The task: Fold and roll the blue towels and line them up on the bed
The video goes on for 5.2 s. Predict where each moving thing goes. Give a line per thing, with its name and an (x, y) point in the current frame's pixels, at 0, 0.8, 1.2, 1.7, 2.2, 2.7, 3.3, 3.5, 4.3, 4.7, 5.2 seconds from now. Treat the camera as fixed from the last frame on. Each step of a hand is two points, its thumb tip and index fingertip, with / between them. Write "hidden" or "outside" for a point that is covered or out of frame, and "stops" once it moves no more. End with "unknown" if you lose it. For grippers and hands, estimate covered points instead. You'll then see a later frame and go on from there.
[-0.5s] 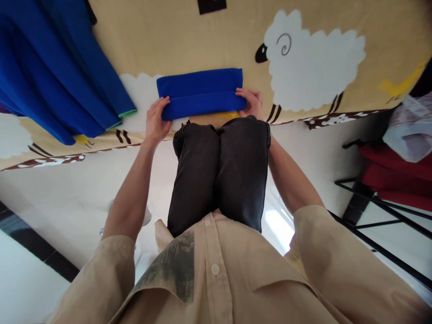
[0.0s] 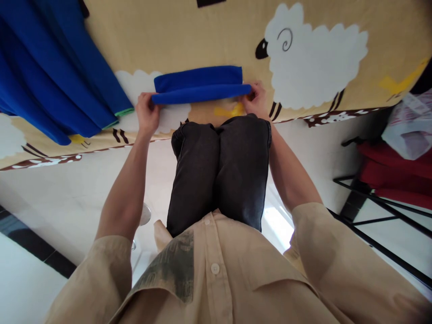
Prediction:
blue towel: (200, 87) (198, 95) (200, 97) (202, 97) (202, 103) (201, 108) (185, 70) (158, 59) (113, 61) (90, 38) (80, 13)
left hand: (163, 98)/(158, 101) (163, 101)/(156, 101) (166, 106)/(156, 103) (167, 113)/(165, 104) (166, 116)/(167, 112) (163, 121)/(164, 117) (171, 117)/(166, 103) (159, 105)/(152, 88) (136, 99)/(129, 89) (129, 101)/(66, 74) (208, 160)/(208, 147)
right hand: (241, 95)/(239, 92) (236, 92)/(241, 89) (238, 100)/(239, 95) (238, 98)/(234, 92) (242, 101)/(239, 96) (240, 105)/(235, 102) (179, 36)/(182, 12) (97, 37)/outside (56, 67)/(36, 30) (42, 51)/outside outside

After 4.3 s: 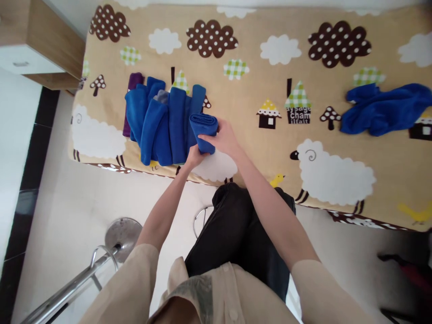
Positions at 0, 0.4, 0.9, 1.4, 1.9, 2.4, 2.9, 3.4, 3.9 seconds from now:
blue towel: (204, 131) (200, 121) (203, 113) stops
blue towel: (385, 109) (385, 109) (385, 109) (385, 109) (401, 102) (333, 175) (295, 292) outside outside
left hand: (209, 154)/(207, 147) (209, 155)/(188, 135) (257, 215)/(257, 204) (278, 204)/(281, 201) (281, 204)/(280, 198) (276, 193)/(286, 181) (261, 266)/(275, 271) outside outside
right hand: (197, 136)/(199, 123) (200, 132)/(219, 92) (221, 116)/(228, 105) (318, 139)/(329, 134) (345, 125)/(343, 124) (298, 192)/(293, 186) (304, 312)/(285, 293) outside outside

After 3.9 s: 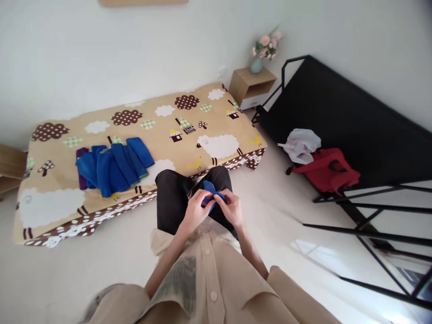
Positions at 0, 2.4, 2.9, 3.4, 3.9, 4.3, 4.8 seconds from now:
blue towel: (211, 193) (152, 155) (192, 141) (199, 143) (191, 122) (197, 144) (199, 149)
left hand: (212, 199)/(213, 198) (8, 142)/(25, 136) (109, 139)/(106, 140) (133, 131)/(131, 134) (136, 132)/(137, 131) (158, 165)/(159, 166) (156, 174)/(159, 176)
right hand: (215, 196)/(216, 198) (259, 124)/(256, 125) (277, 126)/(278, 128) (254, 119)/(255, 120) (245, 113)/(244, 111) (238, 145)/(237, 145) (240, 153)/(240, 154)

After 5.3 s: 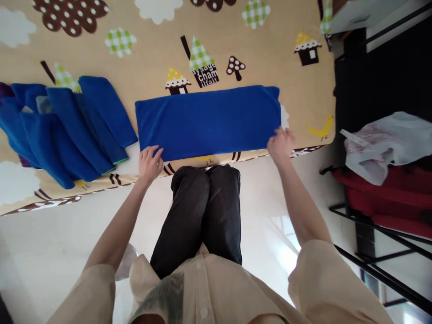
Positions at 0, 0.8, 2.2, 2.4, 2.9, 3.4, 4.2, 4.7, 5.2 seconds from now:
blue towel: (210, 122) (200, 124) stops
left hand: (161, 159)/(164, 150) (190, 149)/(186, 135) (188, 152)/(186, 137) (188, 152)/(186, 137) (189, 152)/(186, 137) (189, 153)/(186, 138) (189, 152)/(186, 137) (188, 151)/(184, 137) (215, 125)/(214, 116)
right hand: (273, 138)/(273, 132) (218, 138)/(219, 126) (200, 117)/(202, 103) (229, 107)/(233, 94) (258, 95)/(264, 85) (262, 100)/(271, 89) (243, 135)/(252, 125) (223, 144)/(227, 132) (222, 145)/(224, 134)

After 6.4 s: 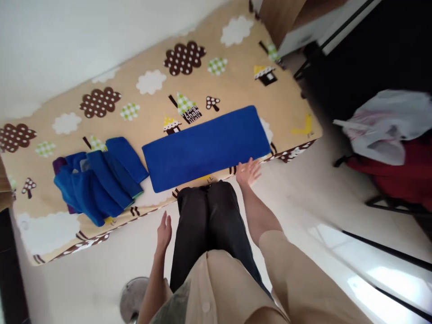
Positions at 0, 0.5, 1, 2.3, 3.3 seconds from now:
left hand: (169, 216)/(167, 208) (197, 234)/(186, 215) (189, 220)/(173, 204) (190, 212)/(175, 197) (194, 129)/(196, 128)
right hand: (244, 166)/(254, 163) (262, 274)/(253, 266) (217, 237)/(213, 221) (209, 173)/(207, 173) (211, 172)/(210, 172)

